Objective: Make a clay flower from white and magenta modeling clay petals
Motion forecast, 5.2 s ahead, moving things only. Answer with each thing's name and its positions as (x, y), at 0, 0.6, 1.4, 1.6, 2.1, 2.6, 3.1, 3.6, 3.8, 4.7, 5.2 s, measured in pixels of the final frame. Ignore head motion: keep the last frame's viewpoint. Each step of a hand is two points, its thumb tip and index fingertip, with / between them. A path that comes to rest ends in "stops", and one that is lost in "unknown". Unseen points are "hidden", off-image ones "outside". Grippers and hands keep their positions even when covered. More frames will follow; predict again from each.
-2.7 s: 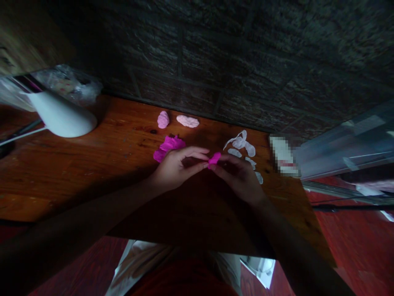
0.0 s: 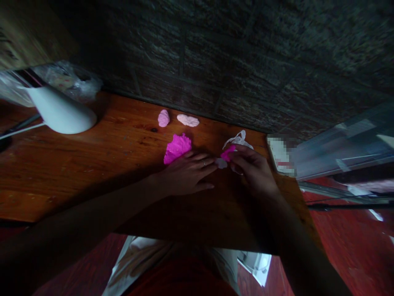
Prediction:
small magenta clay flower piece: (228, 153) (206, 168) hidden hidden hidden hidden hidden hidden hidden (211, 169) (211, 169)
large magenta clay lump: (177, 148) (178, 153) (195, 168) (201, 175) (200, 184) (201, 186) (200, 191) (199, 191) (199, 193) (170, 166) (165, 156)
left hand: (214, 186)/(220, 166) (187, 158)/(184, 146) (204, 167)/(208, 159) (205, 174)/(210, 169) (208, 183)/(208, 183) (209, 179)/(209, 184) (209, 176)/(200, 185) (209, 177)/(205, 184) (209, 179)/(208, 185) (183, 157)/(178, 162) (211, 175)/(216, 159)
right hand: (229, 156)/(229, 148) (214, 177)/(212, 159) (218, 163)/(214, 156) (219, 164)/(215, 159) (214, 172)/(208, 170) (213, 175)/(209, 173) (213, 180)/(208, 178) (213, 180)/(208, 176) (213, 182)/(209, 179) (237, 166)/(239, 162) (233, 161)/(228, 157)

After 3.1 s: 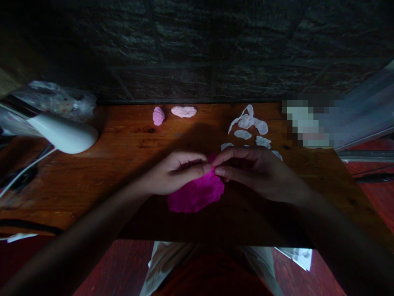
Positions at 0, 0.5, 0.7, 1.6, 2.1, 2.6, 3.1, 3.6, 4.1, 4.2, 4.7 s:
large magenta clay lump: (196, 190) (196, 191) (196, 193) (168, 166) (159, 157) stops
left hand: (211, 169)/(202, 181) (212, 170)/(209, 178) (213, 172)/(213, 179) (183, 153)/(179, 159) (216, 167)/(219, 147) (219, 165)/(218, 160) (218, 163)/(221, 153) stops
right hand: (215, 173)/(209, 172) (216, 173)/(210, 169) (217, 175)/(211, 172) (240, 150)/(242, 146) (234, 146)/(229, 142) (242, 136)/(236, 135) (238, 141)/(237, 139) (239, 140)/(235, 150) (234, 145)/(231, 148) (233, 146)/(228, 145) (229, 151)/(225, 144)

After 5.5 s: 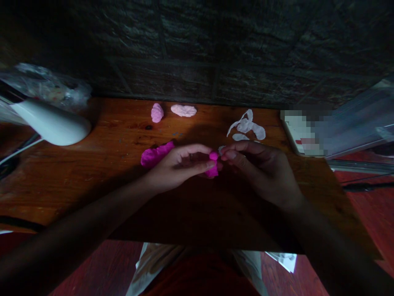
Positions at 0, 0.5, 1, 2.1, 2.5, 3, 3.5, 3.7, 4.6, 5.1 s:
right hand: (225, 155)/(219, 153) (222, 158)/(226, 158) (225, 154)/(222, 149) (236, 150)/(231, 148) (241, 152)/(238, 148) (240, 153)/(237, 154) (235, 153)/(230, 159) (227, 156)/(224, 162) (219, 159)/(219, 154) (216, 164)/(216, 158)

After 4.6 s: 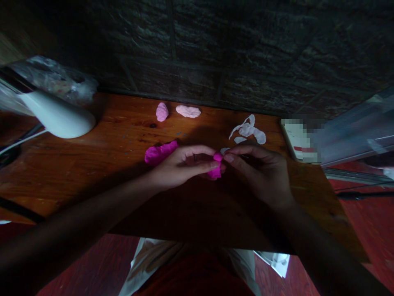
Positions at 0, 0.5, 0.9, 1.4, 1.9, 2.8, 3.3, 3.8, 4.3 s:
large magenta clay lump: (160, 152) (160, 152) (160, 152) (160, 152) (160, 152) (160, 152) (160, 152) (160, 152) (175, 155)
left hand: (220, 167)/(223, 160) (221, 170)/(224, 163) (221, 167)/(224, 162) (222, 168)/(225, 162) (221, 168)/(223, 161) (222, 168)/(226, 162) (218, 161)/(218, 151) (201, 151)/(204, 138) (186, 154)/(180, 152)
right hand: (224, 159)/(224, 155) (220, 165)/(221, 159) (222, 167)/(221, 155) (225, 159)/(223, 154) (222, 160)/(220, 155) (227, 157)/(224, 154) (217, 167)/(216, 153) (212, 165)/(211, 161) (215, 171)/(213, 161)

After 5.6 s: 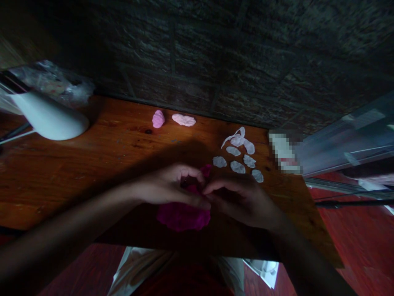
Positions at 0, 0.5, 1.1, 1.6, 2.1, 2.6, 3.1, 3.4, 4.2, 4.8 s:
small magenta clay flower piece: (206, 170) (206, 170) (207, 170) (206, 170) (205, 168) (206, 173) (205, 178) stops
large magenta clay lump: (184, 210) (166, 166) (152, 161) stops
left hand: (207, 207)/(207, 200) (186, 162)/(180, 165) (208, 173)/(213, 158) (208, 173)/(213, 167) (208, 172)/(212, 165) (207, 176)/(212, 171) (211, 170)/(215, 169) (211, 171)/(215, 172) (159, 147)/(159, 152) (168, 155)/(166, 159)
right hand: (208, 199)/(203, 198) (252, 152)/(251, 148) (235, 160)/(236, 164) (231, 164)/(233, 167) (238, 163)/(232, 157) (233, 170)/(230, 159) (218, 172)/(211, 166) (217, 174)/(209, 166) (241, 165)/(247, 165) (229, 169)/(228, 170)

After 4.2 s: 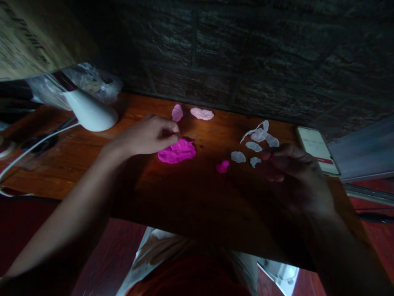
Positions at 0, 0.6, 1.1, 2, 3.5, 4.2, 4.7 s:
left hand: (180, 139)/(179, 144) (187, 147)/(185, 151) (226, 172)/(229, 159) (232, 168)/(230, 159) (232, 169)/(231, 162) (233, 172)/(234, 167) (232, 172)/(233, 168)
right hand: (268, 158)/(276, 158) (253, 161)/(251, 163) (256, 156)/(253, 147) (261, 155)/(263, 145) (248, 159)/(252, 149) (236, 164)/(239, 151) (232, 167)/(238, 152)

